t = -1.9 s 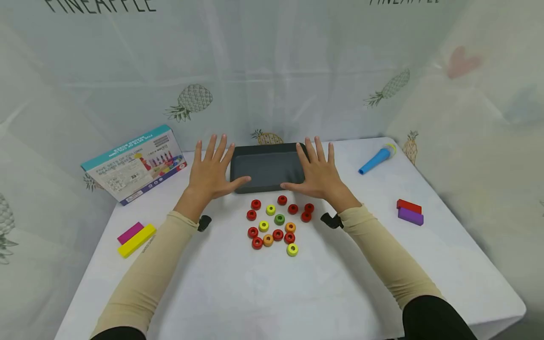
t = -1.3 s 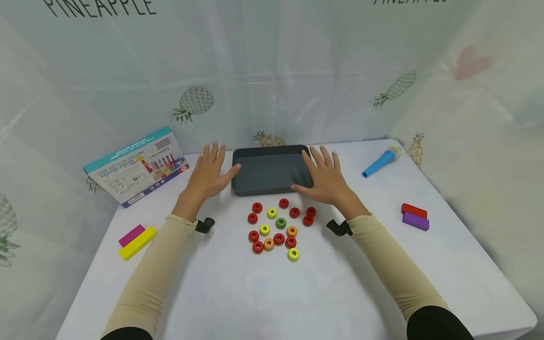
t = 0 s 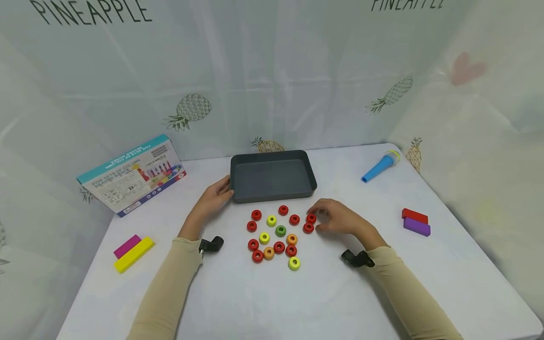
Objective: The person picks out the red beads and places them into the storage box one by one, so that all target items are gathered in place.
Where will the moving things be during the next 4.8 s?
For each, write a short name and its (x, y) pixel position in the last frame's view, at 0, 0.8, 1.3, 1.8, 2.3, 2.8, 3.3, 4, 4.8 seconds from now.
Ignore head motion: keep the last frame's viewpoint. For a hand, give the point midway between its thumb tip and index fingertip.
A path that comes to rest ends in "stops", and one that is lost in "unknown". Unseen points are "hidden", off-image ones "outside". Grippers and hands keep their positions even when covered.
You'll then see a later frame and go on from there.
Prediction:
red bead: (311, 218) (310, 218) (305, 198) (293, 182) (290, 186) stops
right hand: (315, 224) (313, 222) (307, 202) (296, 184) (293, 188) (293, 189) (290, 183) (287, 206) (284, 213)

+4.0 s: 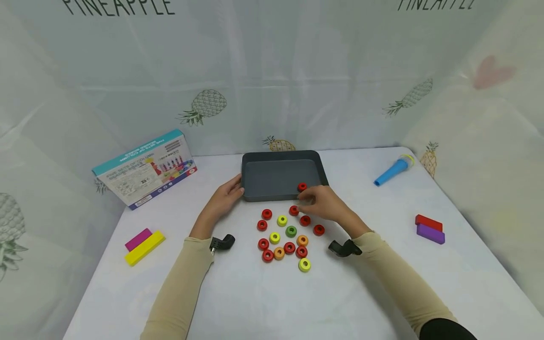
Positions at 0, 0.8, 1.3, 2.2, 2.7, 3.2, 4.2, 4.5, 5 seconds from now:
red bead: (293, 211) (294, 210) (295, 202) (296, 176) (299, 174) stops
right hand: (300, 207) (296, 213) (297, 206) (298, 178) (301, 175) (303, 177) (309, 169) (313, 173) (313, 202)

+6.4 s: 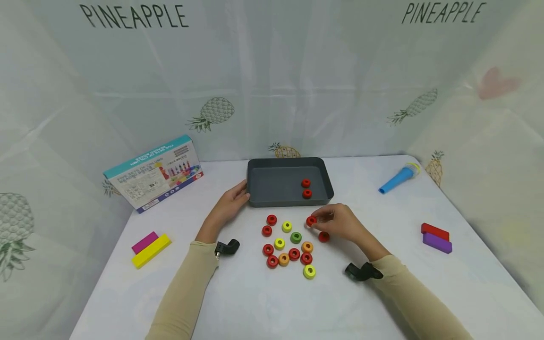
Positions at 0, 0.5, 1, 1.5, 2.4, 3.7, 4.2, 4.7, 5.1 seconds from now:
red bead: (311, 221) (311, 207) (309, 186) (305, 173) stops
right hand: (314, 225) (315, 211) (312, 189) (309, 173) (306, 173) (311, 172) (314, 184) (318, 204) (320, 218)

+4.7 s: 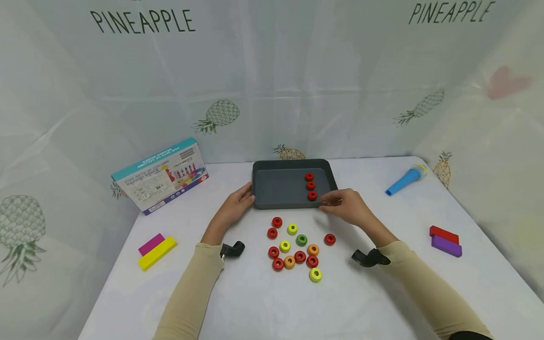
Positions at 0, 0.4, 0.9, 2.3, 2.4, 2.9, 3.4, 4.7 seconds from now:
red bead: (330, 239) (330, 239) (330, 238) (319, 216) (317, 212) (309, 197) (300, 192) (297, 195)
right hand: (324, 206) (326, 220) (330, 239) (320, 220) (318, 216) (309, 199) (300, 192) (298, 196)

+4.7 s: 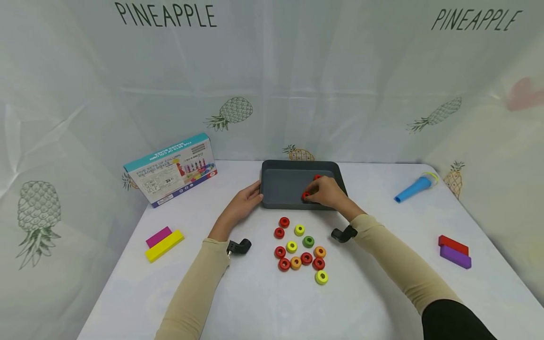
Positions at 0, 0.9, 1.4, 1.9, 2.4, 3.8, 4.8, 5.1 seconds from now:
red bead: (319, 263) (319, 263) (319, 263) (319, 263) (319, 262) (314, 196) (302, 186) (302, 186)
right hand: (307, 197) (314, 207) (319, 246) (322, 269) (320, 269) (314, 200) (305, 186) (304, 186)

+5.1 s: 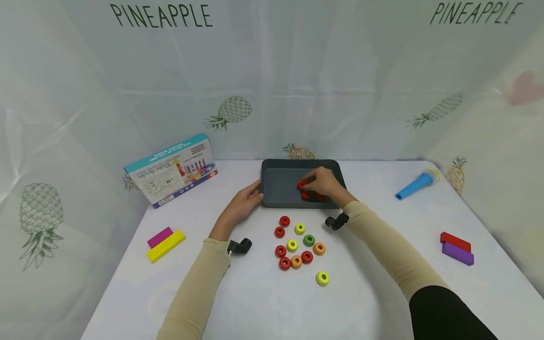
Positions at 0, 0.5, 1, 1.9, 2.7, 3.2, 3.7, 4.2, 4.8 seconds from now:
red bead: (307, 257) (307, 257) (307, 257) (307, 257) (308, 257) (307, 252) (301, 218) (291, 192) (288, 195)
right hand: (304, 185) (307, 185) (313, 201) (311, 264) (310, 263) (310, 256) (304, 222) (293, 193) (290, 196)

